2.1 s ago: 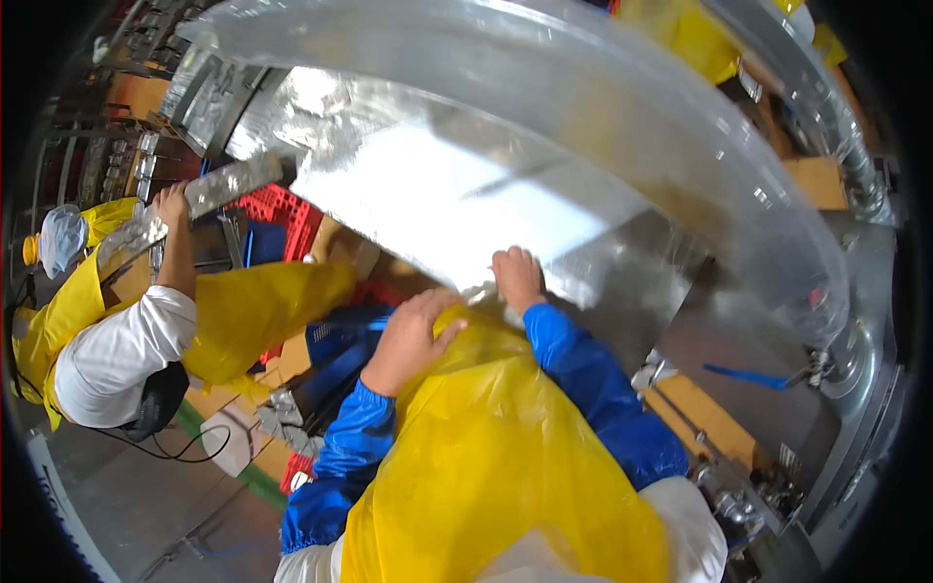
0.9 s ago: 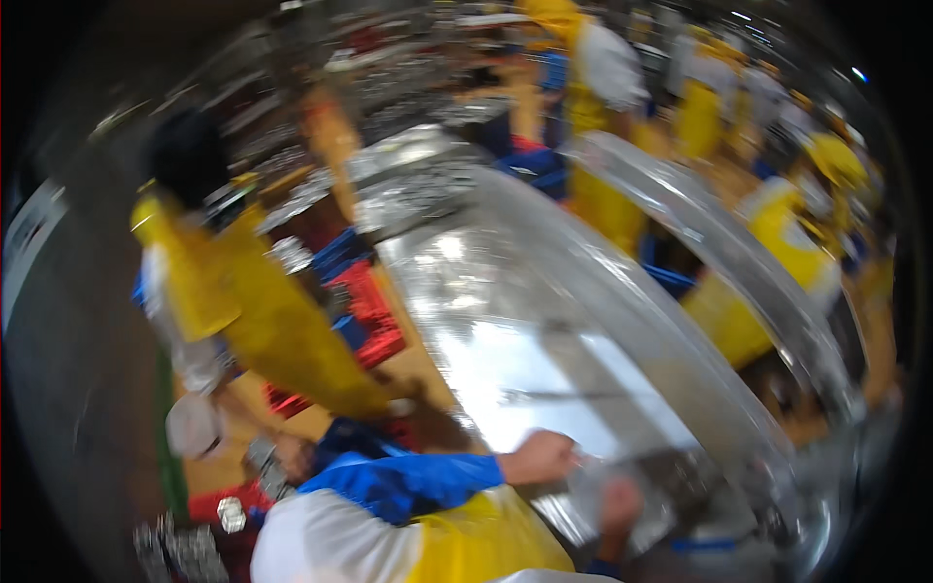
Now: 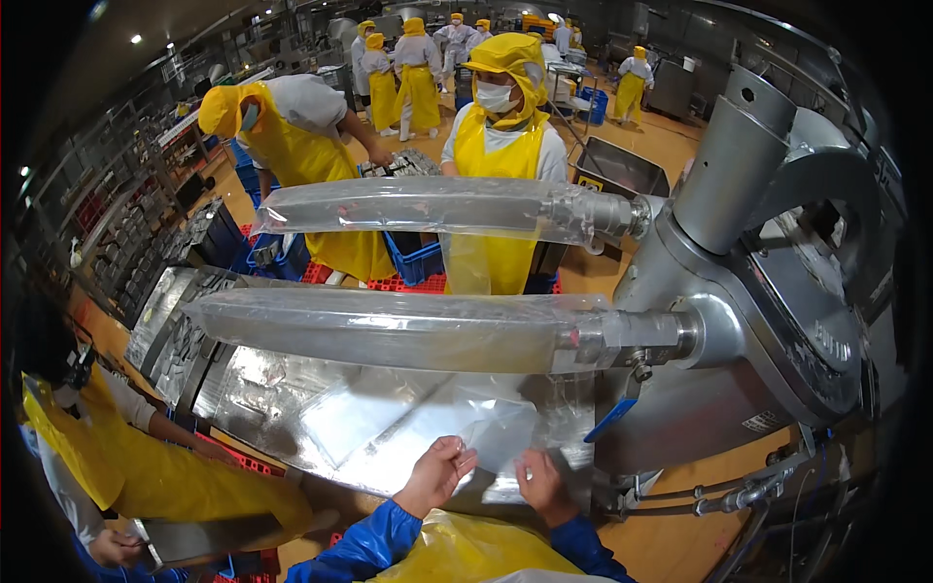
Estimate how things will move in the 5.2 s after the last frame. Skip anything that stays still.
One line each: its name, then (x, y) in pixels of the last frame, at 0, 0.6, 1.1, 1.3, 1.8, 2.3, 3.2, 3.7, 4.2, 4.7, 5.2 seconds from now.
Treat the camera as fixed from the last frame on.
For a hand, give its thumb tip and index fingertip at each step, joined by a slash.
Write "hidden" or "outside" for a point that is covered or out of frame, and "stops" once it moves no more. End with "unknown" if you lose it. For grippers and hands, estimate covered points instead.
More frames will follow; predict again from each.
blue valve lever: (612, 418) (612, 418) (613, 413) (613, 417) (615, 415) (617, 415) (618, 413) (619, 413) (622, 410) (577, 416) (567, 417)
clear plastic bag: (496, 433) (482, 430) (480, 431) (491, 422) (482, 427) (486, 399) (507, 393) (525, 397) (568, 398) (542, 397) (435, 400)
left hand: (460, 442)/(457, 445) (455, 458)/(451, 456) (458, 449)/(449, 448) (470, 439)/(461, 438) (462, 446)/(454, 443) (456, 415)/(434, 388) (489, 410)/(456, 382) (514, 421)/(489, 400) (556, 441)/(540, 390) (513, 428)/(501, 393) (415, 413)/(400, 385)
right hand: (520, 462)/(526, 455) (506, 447)/(508, 445) (639, 404)/(616, 395) (636, 397)/(615, 398) (638, 400)/(618, 398) (619, 393)/(618, 398) (620, 395)/(619, 399) (618, 395)/(619, 398) (613, 401)/(614, 402) (613, 391)/(596, 394) (631, 387)/(607, 388)

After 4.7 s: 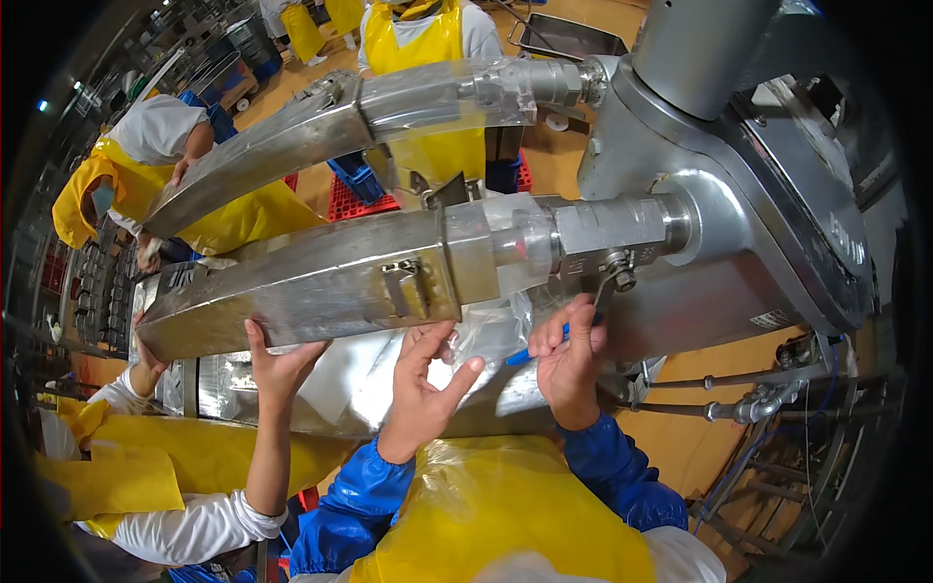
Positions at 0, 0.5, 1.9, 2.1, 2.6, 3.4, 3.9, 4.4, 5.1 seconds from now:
blue valve lever: (551, 338) (543, 338) (594, 337) stops
clear plastic bag: (493, 335) (415, 340) (501, 341) (469, 358) (290, 359) (267, 299) (309, 296) (338, 286) (350, 263)
left hand: (477, 364)/(455, 324) (368, 367)/(347, 339) (478, 388)/(471, 367) (438, 398)/(432, 381) (226, 377)/(231, 374) (299, 328)/(284, 299) (358, 309)/(324, 252) (417, 300)/(382, 239) (473, 419)/(471, 390)
right hand: (590, 304)/(570, 308) (612, 298)/(582, 301) (576, 325)/(559, 328) (473, 385)/(474, 387) (268, 342)/(273, 344) (331, 230)/(319, 244) (559, 378)/(550, 383) (582, 389)/(578, 396) (466, 359)/(469, 369)

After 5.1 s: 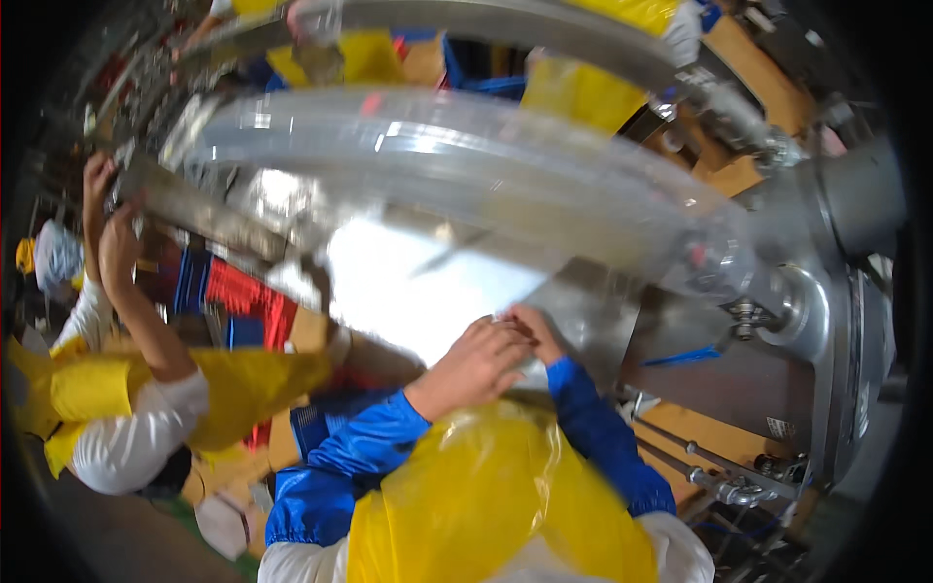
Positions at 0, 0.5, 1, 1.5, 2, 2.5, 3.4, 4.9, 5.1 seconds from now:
clear plastic bag: (474, 299) (474, 299) (465, 292) (514, 292) (520, 300) (521, 301) (492, 308) (509, 268) (526, 251)
left hand: (520, 376)/(532, 347) (396, 386)/(385, 371) (423, 363)/(411, 360) (499, 334)/(482, 337) (491, 337)/(502, 324) (488, 323)/(483, 319) (482, 332)/(470, 326) (458, 287)/(442, 247) (455, 250)/(424, 204)
right hand: (509, 308)/(506, 319) (436, 329)/(443, 315) (442, 315)/(445, 313) (493, 347)/(508, 333) (539, 348)/(548, 335) (562, 343)/(574, 330) (592, 322)/(579, 322) (685, 318)/(688, 318) (686, 320)/(687, 316)

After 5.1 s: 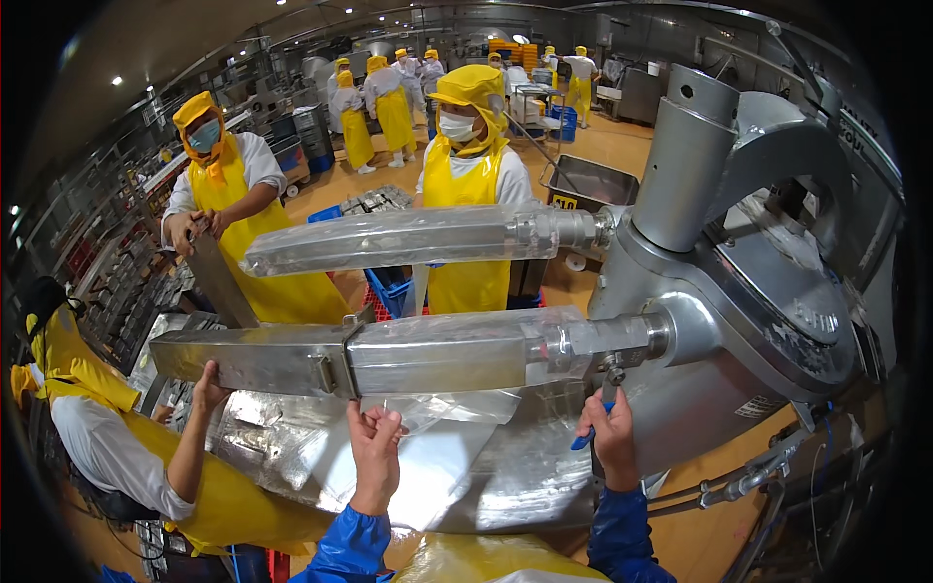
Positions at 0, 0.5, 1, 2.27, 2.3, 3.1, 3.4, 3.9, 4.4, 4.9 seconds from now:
blue valve lever: (593, 426) (593, 426) (592, 425) (594, 423) (593, 424) (596, 420) (569, 420) (540, 423) (543, 419) (572, 424)
clear plastic bag: (459, 408) (485, 424) (501, 424) (514, 416) (514, 416) (534, 439) (514, 434) (462, 425) (471, 451) (481, 450)
left hand: (394, 415)/(368, 391) (466, 432)/(452, 410) (496, 435)/(477, 408) (514, 430)/(479, 403) (514, 430)/(479, 403) (537, 451)/(520, 402) (527, 445)/(503, 401) (430, 426)/(406, 403) (436, 456)/(420, 431) (456, 463)/(444, 439)
right hand: (591, 399)/(594, 396) (590, 401)/(593, 399) (585, 402)/(590, 403) (583, 404)/(587, 402) (583, 404)/(587, 402) (589, 406)/(592, 404) (583, 399)/(574, 400) (604, 393)/(583, 391) (609, 378)/(590, 369) (592, 384)/(596, 376)

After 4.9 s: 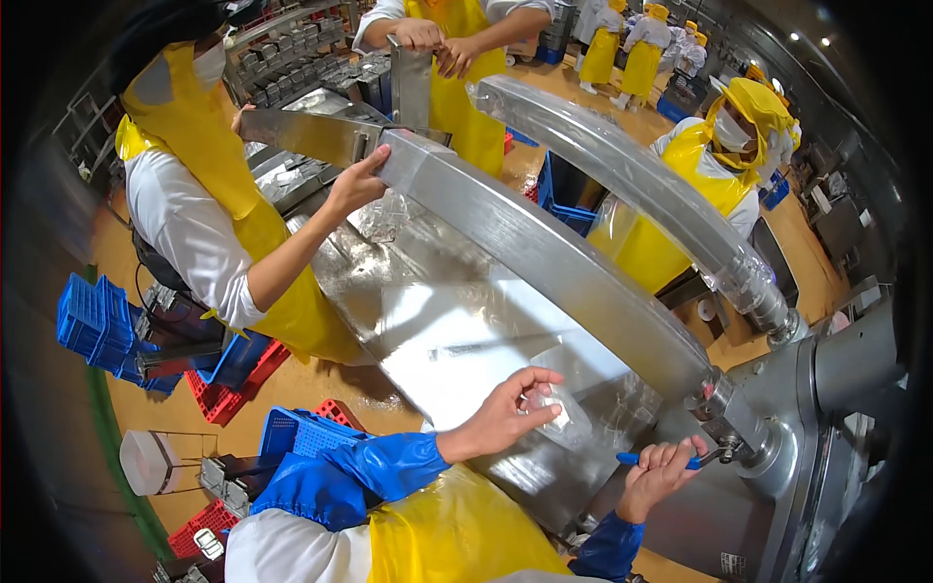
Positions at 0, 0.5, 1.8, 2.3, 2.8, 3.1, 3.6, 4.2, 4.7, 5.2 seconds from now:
blue valve lever: (656, 461) (670, 474) stops
clear plastic bag: (563, 414) (559, 448) (450, 142) (515, 210) (579, 296) (577, 302) (558, 267) stops
clear plastic bag: hidden hidden hidden hidden hidden hidden (495, 388) (493, 382) (524, 387) (544, 409)
left hand: (557, 419)/(561, 388) (558, 453)/(561, 430) (413, 128)/(414, 132) (603, 299)/(600, 287) (702, 444)/(703, 432) (693, 450)/(703, 432) (491, 457)/(499, 442) (458, 416)/(462, 402) (484, 383)/(483, 384) (522, 406)/(518, 400)
right hand: (691, 441)/(696, 437) (620, 456)/(609, 447) (457, 182)/(450, 190) (564, 267)/(551, 272) (587, 487)/(575, 488) (582, 496)/(571, 499) (472, 410)/(481, 411) (458, 401)/(463, 401) (514, 421)/(519, 417) (547, 435)/(554, 433)

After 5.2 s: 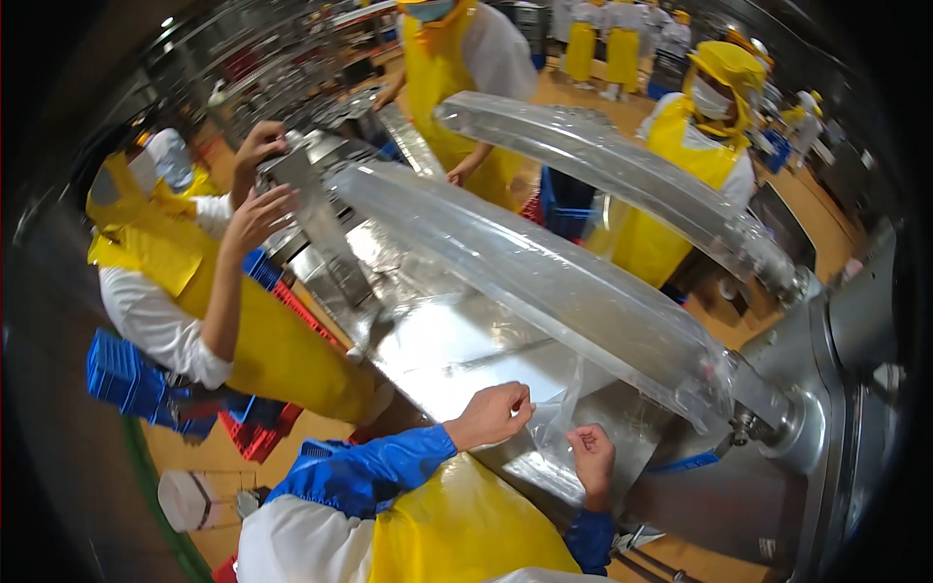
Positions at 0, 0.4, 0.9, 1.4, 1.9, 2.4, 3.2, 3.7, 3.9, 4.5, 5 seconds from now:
clear plastic bag: (557, 411) (570, 395) (574, 409) (566, 417) (585, 426) (586, 444) (583, 424) (582, 428) (580, 424) (582, 411) (576, 416)
left hand: (530, 411)/(527, 405) (532, 408)/(542, 397) (534, 397)/(536, 402) (538, 401)/(527, 406) (552, 439)/(552, 433) (559, 463)/(569, 448) (569, 457)/(572, 443) (565, 452)/(567, 436) (565, 454)/(569, 438) (565, 452)/(575, 430) (546, 409)/(551, 389)
right hand: (564, 437)/(571, 434) (590, 429)/(594, 417) (592, 442)/(601, 437) (591, 440)/(580, 447) (713, 465)/(700, 448) (712, 453)/(706, 442) (734, 437)/(712, 442) (737, 437)/(716, 438) (734, 436)/(715, 436) (733, 439)/(716, 438) (722, 445)/(709, 443)

